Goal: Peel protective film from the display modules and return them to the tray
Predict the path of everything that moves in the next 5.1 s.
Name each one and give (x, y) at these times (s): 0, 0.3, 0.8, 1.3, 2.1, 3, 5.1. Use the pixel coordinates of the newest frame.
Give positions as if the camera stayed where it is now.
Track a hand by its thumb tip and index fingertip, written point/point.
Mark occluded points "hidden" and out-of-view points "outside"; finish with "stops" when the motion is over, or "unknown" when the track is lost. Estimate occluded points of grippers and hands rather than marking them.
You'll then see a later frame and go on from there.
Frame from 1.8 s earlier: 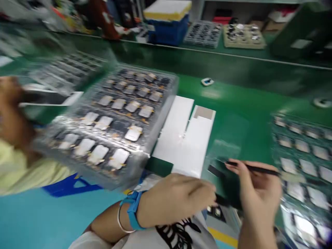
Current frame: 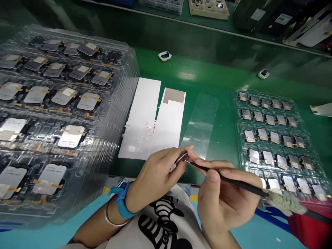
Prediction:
black tweezers with taped handle: (249, 187) (247, 187) (243, 180) (240, 179) (238, 178) (237, 181) hidden
small display module: (181, 158) (181, 155) (179, 154) (180, 153) (180, 153) (180, 155) (40, 132)
left hand: (181, 159)/(195, 148) (181, 157)/(191, 138) (181, 158)/(190, 136) (181, 157)/(191, 135) (181, 157)/(190, 135) (180, 159)/(188, 138) outside/(14, 80)
right hand: (210, 170)/(224, 174) (204, 167)/(216, 171) (202, 163)/(214, 167) (202, 162)/(213, 164) (201, 162)/(212, 163) (198, 166)/(209, 167) unknown

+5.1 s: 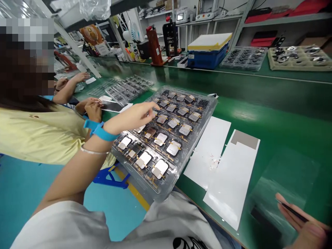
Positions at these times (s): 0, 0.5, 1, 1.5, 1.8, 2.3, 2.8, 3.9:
small display module: (154, 113) (150, 112) (196, 162) (266, 238) (268, 239) (267, 239) (262, 219) (257, 210)
left hand: (155, 117)/(160, 112) (155, 115)/(158, 107) outside (265, 239)/(269, 239) (264, 241)/(268, 238) (264, 241)/(269, 239) (258, 218)/(255, 220) (262, 218)/(272, 195)

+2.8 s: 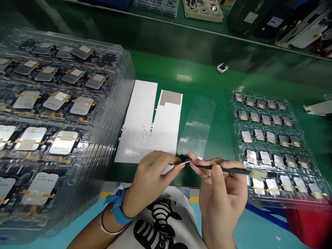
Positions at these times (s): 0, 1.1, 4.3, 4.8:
black tweezers with taped handle: (236, 171) (239, 189) hidden hidden
small display module: (26, 100) (26, 100) (23, 97) outside
left hand: (180, 163)/(179, 166) (181, 163)/(187, 140) (16, 105)/(32, 92) outside
right hand: (215, 164)/(220, 165) (200, 170)/(211, 172) unknown

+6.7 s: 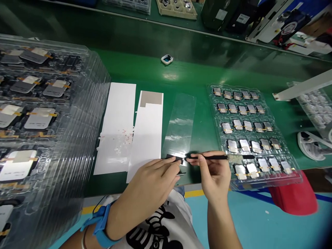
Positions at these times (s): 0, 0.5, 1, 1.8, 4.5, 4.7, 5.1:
black tweezers with taped handle: (220, 157) (233, 172) (234, 197) (233, 205) (221, 151) (215, 152) (216, 156)
small display module: (181, 174) (174, 166) (168, 166) (168, 165) hidden hidden hidden
small display module: (6, 116) (6, 116) (6, 116) (6, 116) hidden (158, 216) (181, 174)
left hand: (176, 175)/(180, 172) (172, 167)/(170, 172) (170, 169)/(179, 151) (168, 169)/(179, 148) unknown
right hand: (200, 155)/(205, 156) (210, 167)/(216, 169) (192, 178)/(203, 183) (188, 181)/(203, 186) (193, 147)/(201, 146) (193, 152)/(199, 150) (194, 156)/(199, 155)

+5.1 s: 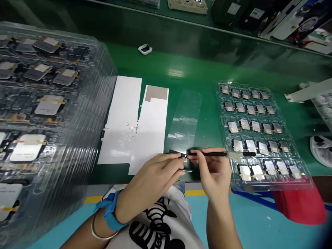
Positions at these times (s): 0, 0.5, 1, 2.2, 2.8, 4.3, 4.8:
black tweezers with taped handle: (221, 154) (223, 155) (233, 169) (224, 184) (223, 185) hidden hidden
small display module: (184, 169) (185, 166) (174, 158) (165, 156) (165, 156) outside outside
left hand: (182, 172)/(183, 172) (181, 169)/(183, 169) (173, 161)/(170, 165) (165, 161)/(173, 136) (163, 159)/(172, 137) outside (45, 108)/(57, 102)
right hand: (198, 153)/(203, 152) (203, 153)/(209, 153) (207, 161)/(213, 162) (185, 166)/(195, 169) (183, 167)/(195, 169) unknown

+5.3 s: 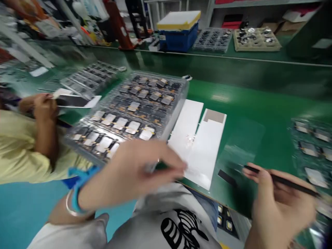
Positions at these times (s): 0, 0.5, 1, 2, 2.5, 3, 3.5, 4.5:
black tweezers with taped handle: hidden (293, 200) (294, 204) (302, 212) (297, 210) (305, 214) outside (321, 233)
small display module: (162, 166) (240, 201) (237, 198) (234, 196) (233, 198) (236, 191) (227, 184) (226, 178)
left hand: (182, 166)/(184, 165) (237, 201)/(238, 198) (234, 199)/(236, 193) (229, 195)/(230, 194) (228, 196)/(229, 196) (232, 191)/(229, 195) (229, 186)/(238, 187) (230, 182)/(238, 163)

